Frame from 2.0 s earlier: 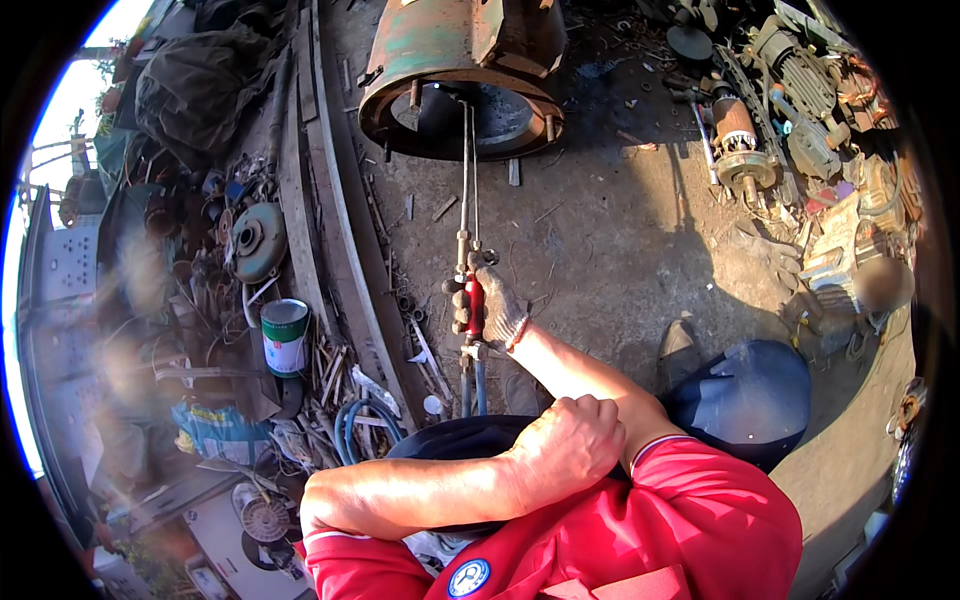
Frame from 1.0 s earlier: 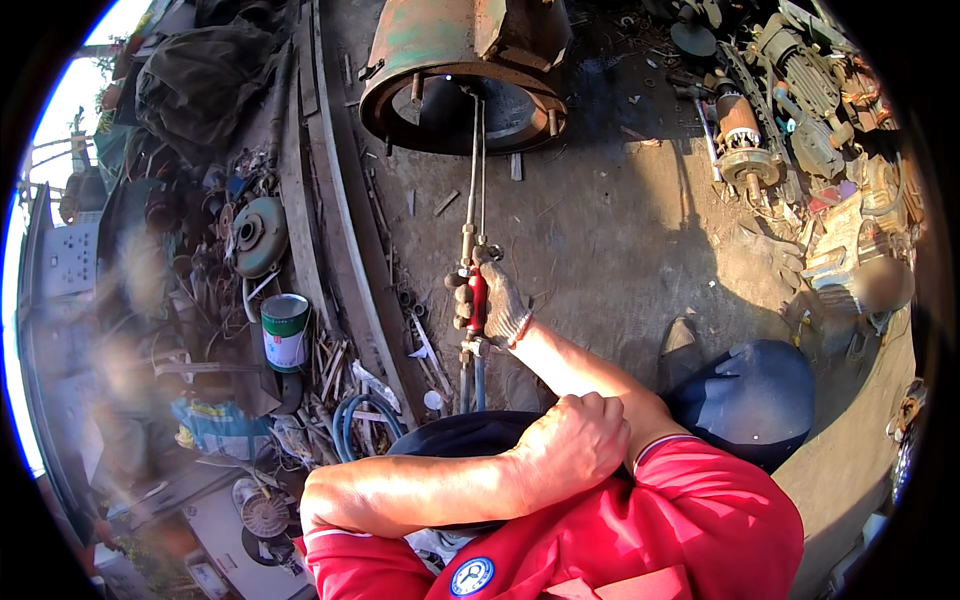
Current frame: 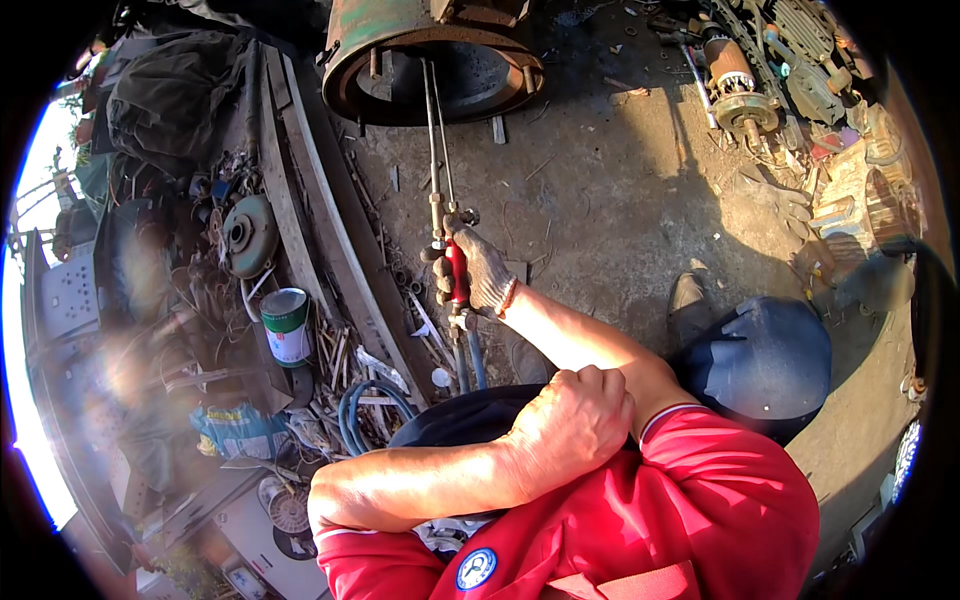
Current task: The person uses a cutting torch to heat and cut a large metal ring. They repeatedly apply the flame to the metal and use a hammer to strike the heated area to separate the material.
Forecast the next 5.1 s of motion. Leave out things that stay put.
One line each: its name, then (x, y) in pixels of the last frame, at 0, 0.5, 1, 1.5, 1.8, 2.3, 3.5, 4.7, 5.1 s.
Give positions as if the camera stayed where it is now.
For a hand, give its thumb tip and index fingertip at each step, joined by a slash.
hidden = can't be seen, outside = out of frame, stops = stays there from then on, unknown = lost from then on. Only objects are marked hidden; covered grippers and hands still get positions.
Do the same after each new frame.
red-handled cutting torch: (447, 225) (452, 223) (458, 222) (448, 226) (456, 226) (492, 216) (501, 173) (452, 209) (468, 229)
left hand: (599, 421)/(600, 400) (597, 424)/(597, 407) (599, 424)/(597, 408) (601, 421)/(599, 404) (600, 421)/(598, 405) (604, 419)/(598, 402) (525, 315)/(481, 274) (461, 312)/(491, 318) (465, 330)/(494, 339)
right hand: (457, 217)/(433, 254) (460, 219)/(433, 252) (464, 221)/(440, 254) (456, 225)/(434, 261) (462, 223)/(439, 257) (484, 225)/(482, 238) (487, 198)/(499, 195) (441, 278)/(443, 228) (450, 297)/(454, 248)

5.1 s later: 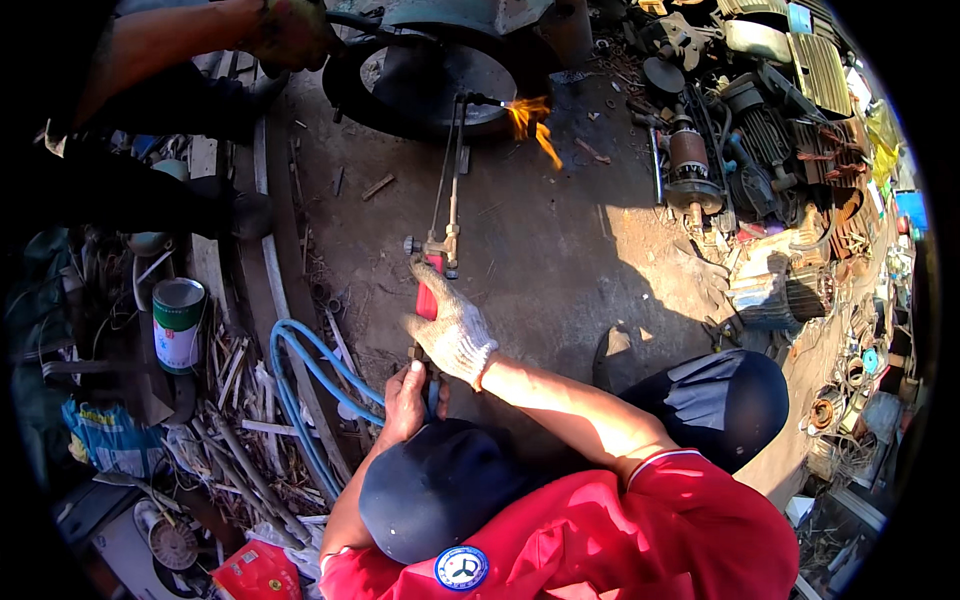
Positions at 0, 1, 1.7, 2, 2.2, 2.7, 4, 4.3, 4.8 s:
red-handled cutting torch: (438, 249) (442, 243) (441, 241) (440, 240) (437, 239) (443, 235) (443, 253) (436, 270) (427, 236)
left hand: (414, 358)/(438, 371) (425, 355)/(442, 369) (427, 354)/(445, 364) (426, 354)/(444, 363) (425, 352)/(444, 362) (430, 351)/(447, 360) (437, 362)/(437, 368) (444, 375)/(444, 372) (426, 354)/(456, 360)
right hand: (409, 319)/(420, 267) (416, 309)/(426, 258) (414, 310)/(425, 260) (414, 308)/(426, 258) (413, 308)/(424, 257) (418, 308)/(431, 256) (421, 313)/(442, 267) (420, 330)/(432, 284) (411, 308)/(422, 255)

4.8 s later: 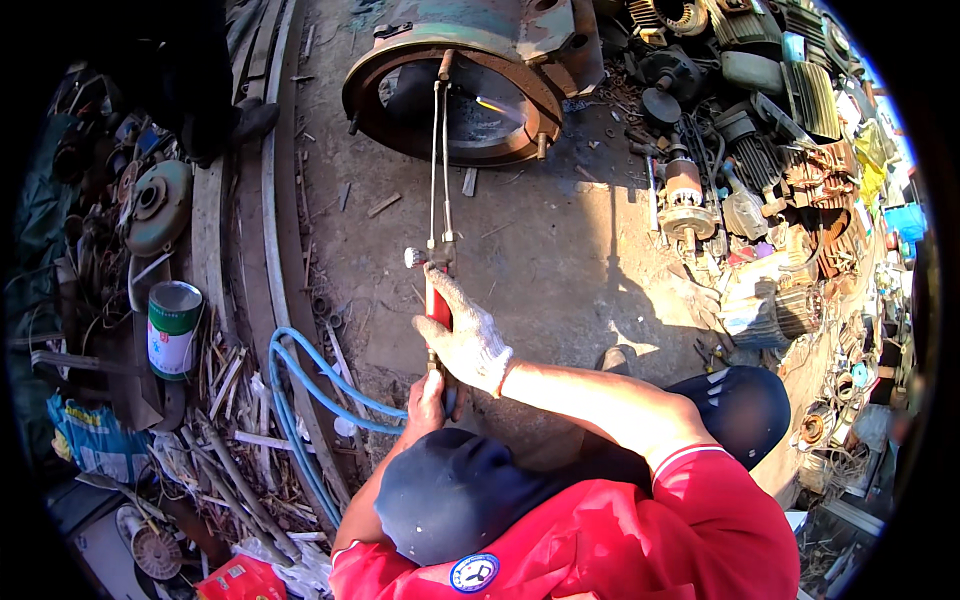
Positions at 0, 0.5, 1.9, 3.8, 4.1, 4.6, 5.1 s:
red-handled cutting torch: (438, 255) (447, 256) (450, 267) (463, 266) (457, 267) (461, 266) (472, 265)
short sledgehammer: hidden hidden hidden (427, 144) (426, 151) (441, 119) (451, 31)
left hand: (432, 370)/(460, 378) (429, 372)/(460, 380) (427, 378)/(455, 388) (439, 376)/(461, 398) (436, 376)/(458, 400) (440, 380)/(463, 394) (449, 380)/(468, 393)
right hand: (421, 324)/(433, 273) (542, 319)/(530, 287) (677, 434)/(685, 431) (456, 172)/(478, 163) (459, 171)/(479, 168) (458, 163)/(476, 148) (450, 49)/(469, 77)

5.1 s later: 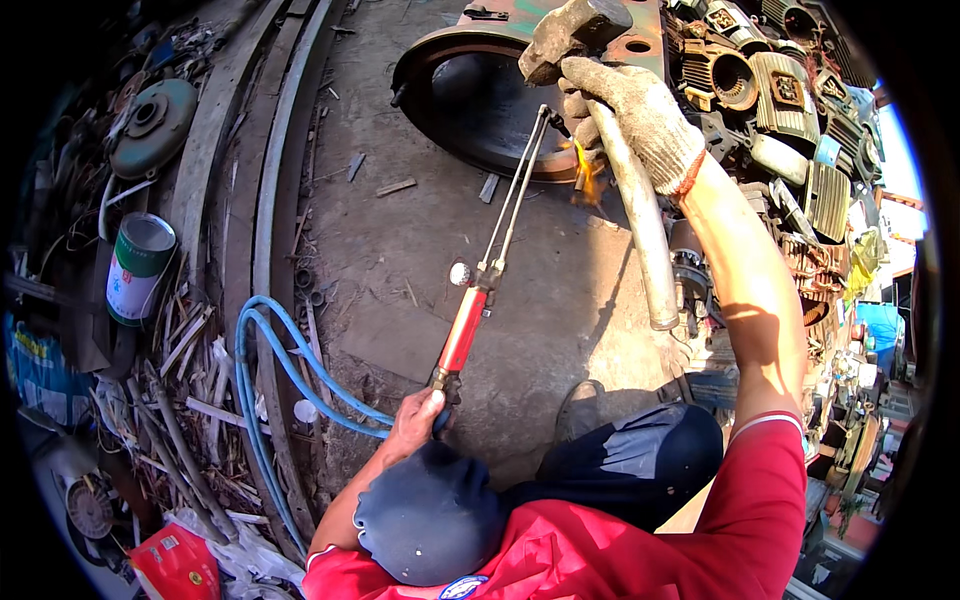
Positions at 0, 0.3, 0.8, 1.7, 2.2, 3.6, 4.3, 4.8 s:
red-handled cutting torch: (485, 277) (483, 276) (482, 278) (471, 278) (478, 293) (603, 256) (602, 249) (612, 249)
short sledgehammer: (578, 48) (573, 50) (519, 138) (550, 250) (591, 353) (641, 393) stops
left hand: (440, 392)/(452, 405) (440, 390)/(452, 403) (441, 391)/(453, 407) (428, 396)/(438, 415) (431, 408)/(426, 420) (461, 336)/(454, 316) (709, 520)/(717, 502) (665, 500)/(665, 489)
right hand: (568, 65)/(570, 99) (564, 91)/(563, 122) (540, 184)/(550, 170) (580, 278)/(587, 256) (594, 361)/(598, 343) (611, 306)/(626, 292) (614, 301)/(623, 289) (615, 301)/(631, 290)

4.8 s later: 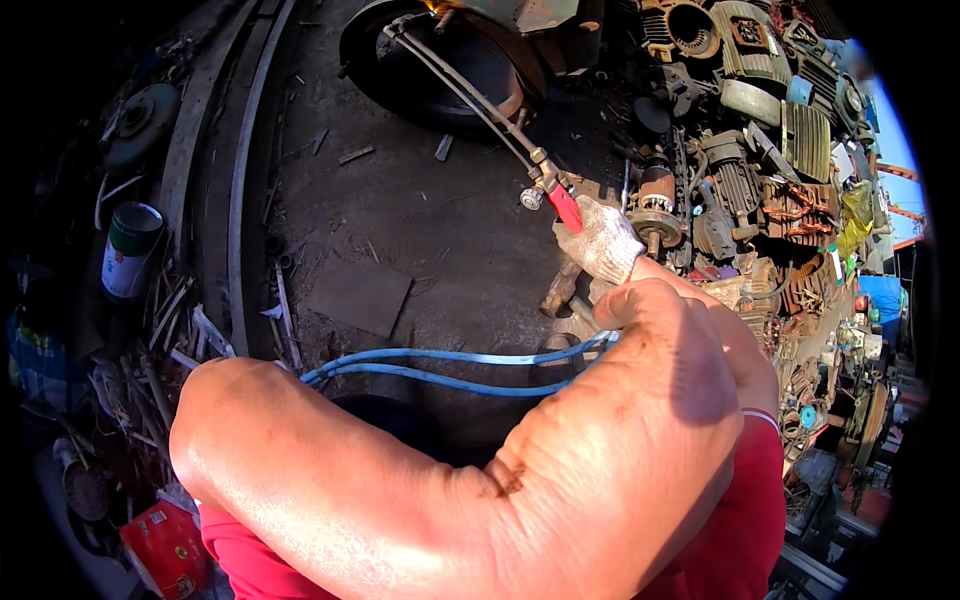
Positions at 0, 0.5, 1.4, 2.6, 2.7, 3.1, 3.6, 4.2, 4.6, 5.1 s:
red-handled cutting torch: (547, 178) (548, 181) (567, 188) (565, 183) (565, 182) (566, 183) (564, 182) (561, 181) (554, 174) (552, 174)
left hand: (591, 423)/(591, 409) (573, 405)/(568, 387) (593, 393)/(591, 377) (580, 393)/(584, 365) (581, 392)/(585, 364) (582, 391)/(587, 365) (581, 392)/(585, 364) (581, 394)/(587, 363) (573, 391)/(576, 360) (567, 392)/(575, 363)
right hand: (557, 230)/(577, 220) (561, 227)/(579, 220) (593, 235)/(604, 225) (591, 232)/(606, 221) (591, 231)/(605, 221) (590, 230)/(605, 219) (590, 230)/(604, 218) (585, 225)/(600, 216) (579, 218)/(593, 213) (575, 219)/(591, 212)

